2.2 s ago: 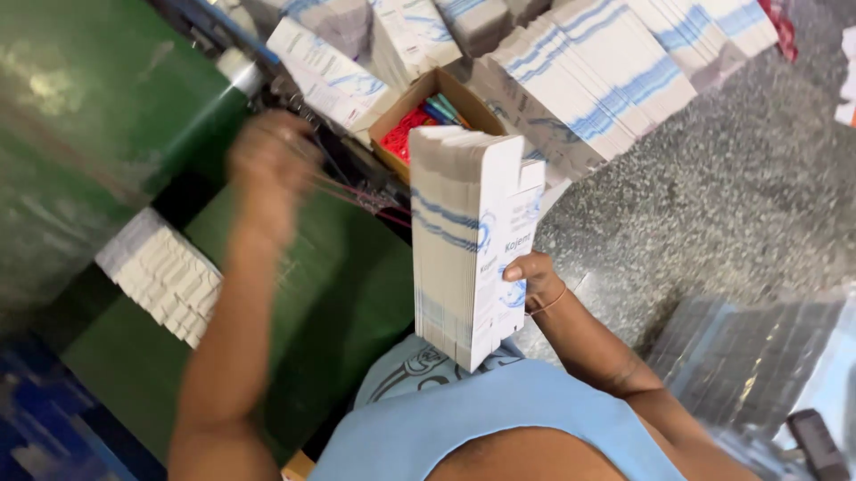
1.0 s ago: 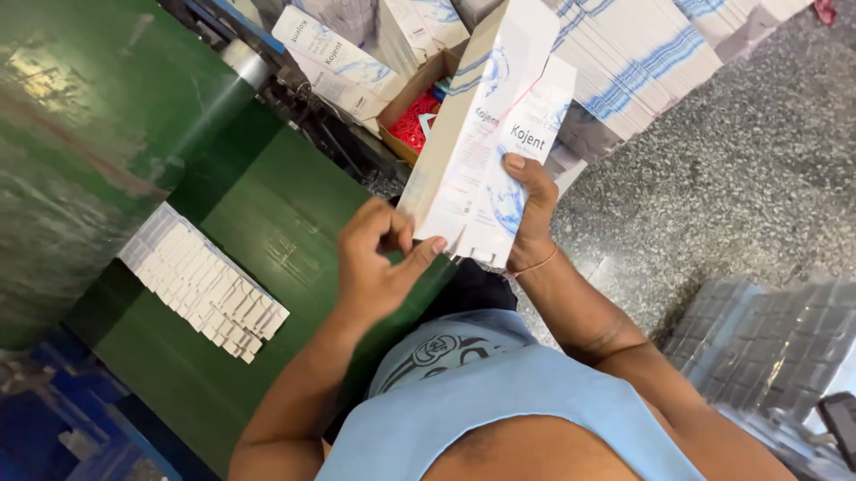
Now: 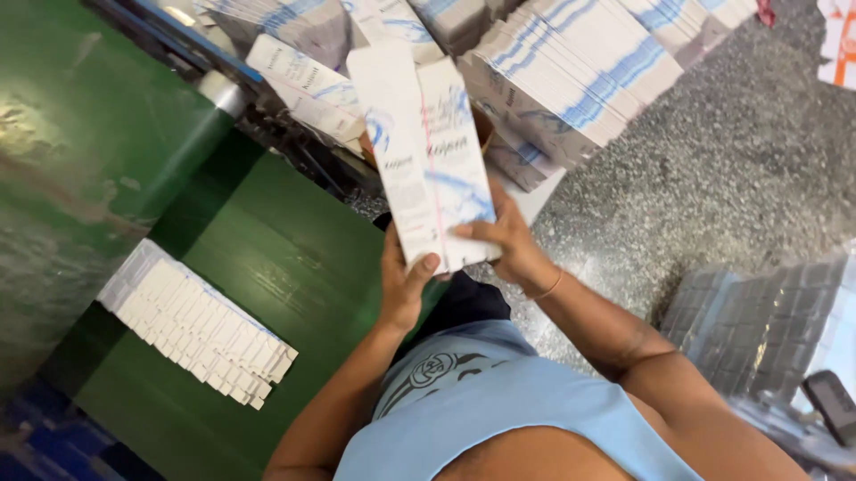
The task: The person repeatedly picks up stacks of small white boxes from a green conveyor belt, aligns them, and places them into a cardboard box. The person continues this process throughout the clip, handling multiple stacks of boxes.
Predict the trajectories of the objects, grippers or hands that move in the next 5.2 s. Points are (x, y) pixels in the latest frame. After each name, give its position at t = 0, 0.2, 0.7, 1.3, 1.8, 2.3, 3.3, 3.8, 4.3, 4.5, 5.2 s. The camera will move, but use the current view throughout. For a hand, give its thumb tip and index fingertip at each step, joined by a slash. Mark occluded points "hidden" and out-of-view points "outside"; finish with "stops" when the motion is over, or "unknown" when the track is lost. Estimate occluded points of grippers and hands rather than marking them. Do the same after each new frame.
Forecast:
stack of flat white Kojent cartons: (421, 158) (436, 53) outside outside stops
stack of flat white Kojent cartons: (198, 325) (198, 325) (198, 325) (198, 325) (191, 364) (219, 363) (178, 327) (177, 330) stops
red rubber band: (431, 167) (432, 57) hidden hidden hidden hidden hidden hidden hidden hidden hidden
left hand: (435, 254)/(419, 215) (450, 254)/(442, 230) (452, 272)/(453, 262) (445, 270)/(448, 260) (255, 403)/(213, 406) (276, 403)/(227, 400) (170, 337)/(133, 330) (172, 344)/(138, 337) (177, 347)/(143, 341) (178, 348)/(144, 342) (186, 357)/(152, 348)
right hand: (458, 231)/(460, 168) (455, 112)/(474, 39) outside (358, 120)/(356, 36) (276, 378)/(268, 344) (293, 389)/(275, 341) (184, 337)/(158, 288) (191, 342)/(162, 295) (197, 346)/(172, 297) (199, 348)/(174, 298) (210, 354)/(185, 304)

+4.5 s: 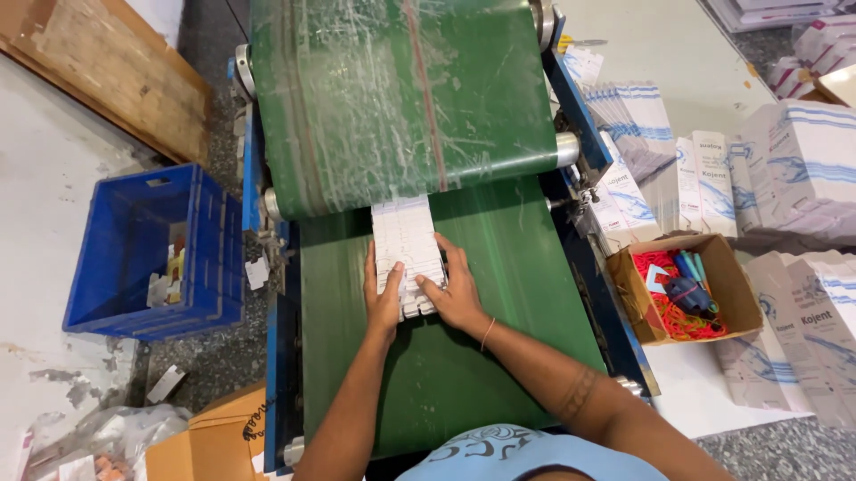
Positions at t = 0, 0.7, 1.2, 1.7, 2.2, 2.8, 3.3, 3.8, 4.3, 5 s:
stack of flat white Kojent cartons: (407, 257) (410, 259) (410, 265) (411, 266) (407, 267) (474, 233) (487, 233) (491, 233) (493, 243) (489, 249)
left hand: (398, 266)/(376, 243) (402, 277)/(380, 251) (403, 284)/(379, 258) (404, 289)/(378, 261) (402, 305)/(375, 274) (475, 335)/(458, 253) (496, 306)/(475, 232) (515, 317)/(477, 242) (381, 268)/(379, 269) (378, 219)/(377, 221)
right hand: (421, 279)/(439, 236) (425, 290)/(442, 245) (425, 297)/(442, 252) (425, 302)/(442, 255) (413, 280)/(410, 241) (489, 303)/(507, 220) (496, 305)/(500, 235) (490, 256)/(521, 190) (494, 268)/(517, 200) (491, 273)/(510, 205)

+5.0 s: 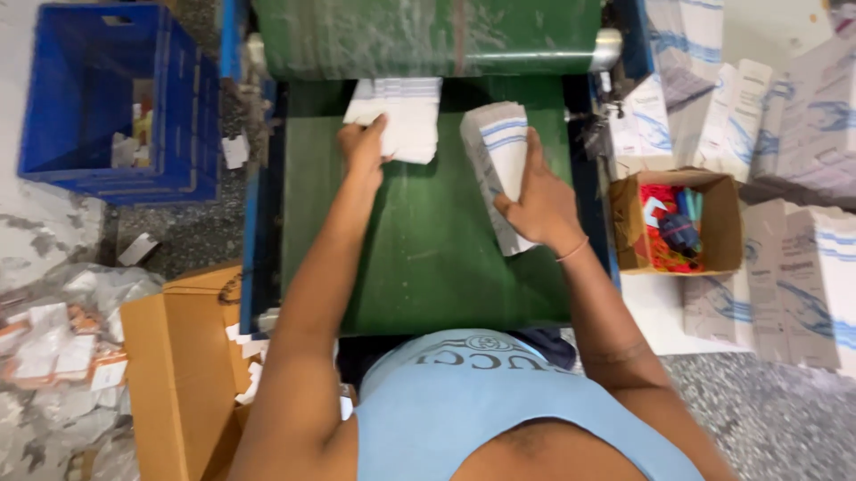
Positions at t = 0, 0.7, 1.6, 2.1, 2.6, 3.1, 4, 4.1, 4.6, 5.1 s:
stack of flat white Kojent cartons: (502, 174) (504, 189) (506, 154) (492, 157) (492, 166) (495, 166) (486, 155) (487, 160) (493, 156) (494, 180)
small batch of flat white cartons: hidden (408, 111) (408, 111) (408, 111) (408, 111) (408, 111) (399, 119) (398, 119) (358, 158) hidden
left hand: (384, 118)/(383, 121) (479, 279)/(484, 203) (498, 238)/(491, 139) (502, 249)/(476, 161) (495, 249)/(467, 174) (499, 254)/(469, 181) (368, 131)/(375, 130) (377, 113)/(386, 113) (331, 189)/(334, 180) (480, 268)/(465, 195)
right hand: (501, 199)/(540, 127) (489, 244)/(528, 168) (495, 223)/(524, 140) (475, 180)/(541, 122) (474, 185)/(539, 130) (480, 193)/(544, 135) (478, 181)/(542, 117) (476, 184)/(540, 118) (482, 186)/(545, 123) (487, 278)/(511, 176)

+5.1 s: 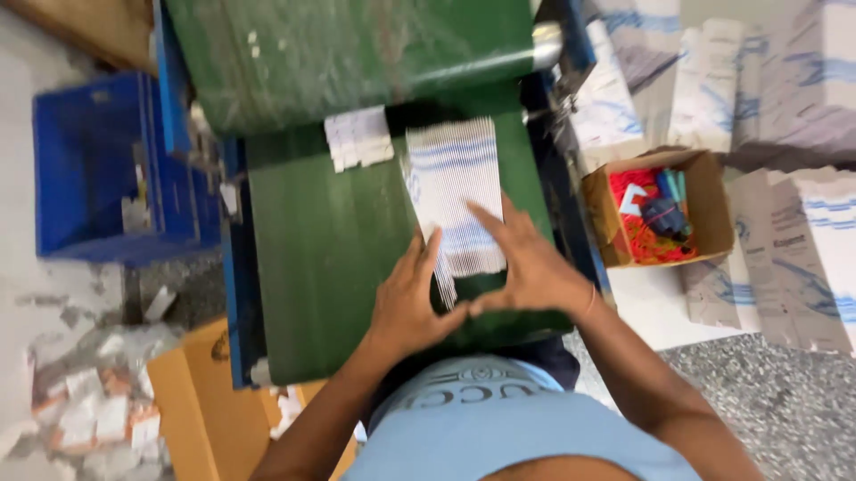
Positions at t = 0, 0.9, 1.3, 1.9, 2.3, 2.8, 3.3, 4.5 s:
stack of flat white Kojent cartons: (456, 200) (463, 160) (454, 162) (457, 172) (462, 179) (470, 169) (470, 165) (667, 310)
small batch of flat white cartons: (358, 138) (358, 138) (358, 138) (313, 202) hidden hidden hidden hidden
left hand: (461, 290)/(430, 221) (468, 250)/(428, 153) (369, 201)/(364, 191) (294, 234)/(292, 223) (461, 270)/(436, 229) (475, 259)/(445, 160) (480, 258)/(445, 161) (644, 210)/(653, 216)
right hand: (468, 302)/(470, 195) (458, 211)/(501, 111) (446, 198)/(500, 113) (450, 206)/(507, 122) (458, 237)/(503, 146) (474, 241)/(496, 145) (459, 191)/(513, 119) (676, 358)/(647, 310)

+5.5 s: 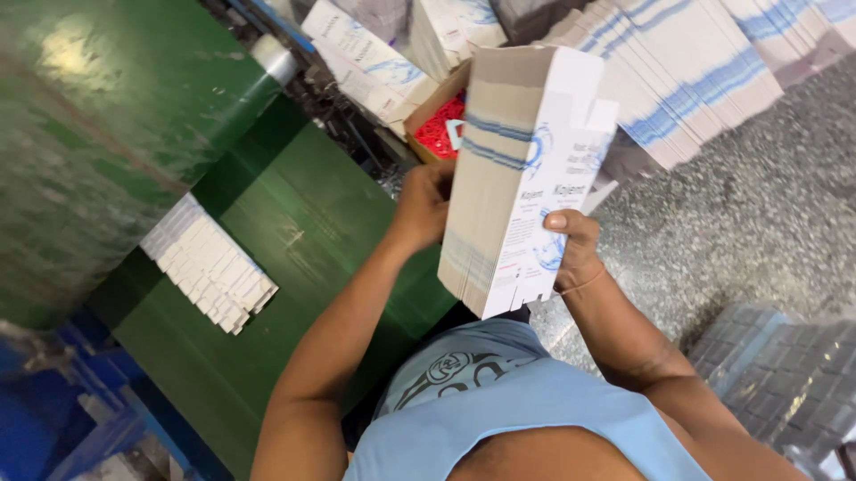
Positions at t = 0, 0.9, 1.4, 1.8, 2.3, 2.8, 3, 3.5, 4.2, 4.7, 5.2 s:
stack of flat white Kojent cartons: (524, 180) (542, 177) (535, 186) (488, 214) (469, 222) (453, 223) (468, 200) (479, 130) (479, 135) (385, 192) (370, 183)
red rubber band: hidden hidden hidden hidden hidden (434, 179) (443, 147) (463, 138) (478, 167) (387, 210) (374, 192)
left hand: (477, 181)/(476, 172) (493, 135)/(485, 133) (484, 202)/(487, 187) (444, 202)/(452, 185) (368, 195)/(370, 184) (390, 214)/(415, 182) (434, 224)/(418, 197) (424, 250)/(394, 267) (359, 256)/(343, 236) (415, 270)/(397, 221) (420, 251)/(393, 204)
right hand: (551, 223)/(512, 178) (568, 219)/(533, 179) (562, 234)/(525, 186) (529, 250)/(476, 206) (514, 260)/(468, 217) (475, 273)/(461, 176) (481, 237)/(461, 169) (495, 164)/(455, 136) (488, 188)/(470, 135) (422, 265)/(427, 172) (441, 269)/(444, 203)

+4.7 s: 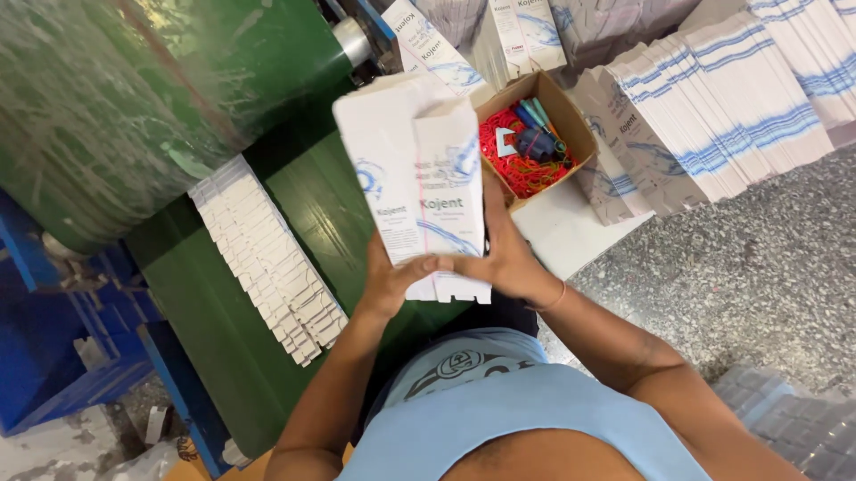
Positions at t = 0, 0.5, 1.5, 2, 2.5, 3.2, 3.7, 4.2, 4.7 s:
stack of flat white Kojent cartons: (419, 187) (406, 178) outside outside stops
row of overlapping white cartons: (267, 261) (267, 261) (267, 261) (267, 261) (267, 261) (250, 257) (248, 251) (244, 246) (256, 254)
red rubber band: (420, 200) (410, 184) hidden hidden hidden hidden hidden hidden hidden
left hand: (437, 260)/(426, 215) (444, 244)/(424, 200) (487, 265)/(485, 246) (486, 274)/(487, 254) (273, 338)/(242, 328) (242, 272)/(232, 255) (237, 257)/(227, 243) (229, 258)/(222, 241) (255, 269)/(238, 250)
right hand: (445, 254)/(462, 170) (461, 262)/(472, 205) (517, 28)/outside (491, 71)/(520, 24) (350, 307)/(344, 268) (254, 267)/(254, 212) (243, 251)/(236, 208) (245, 250)/(238, 208) (239, 255)/(223, 212)

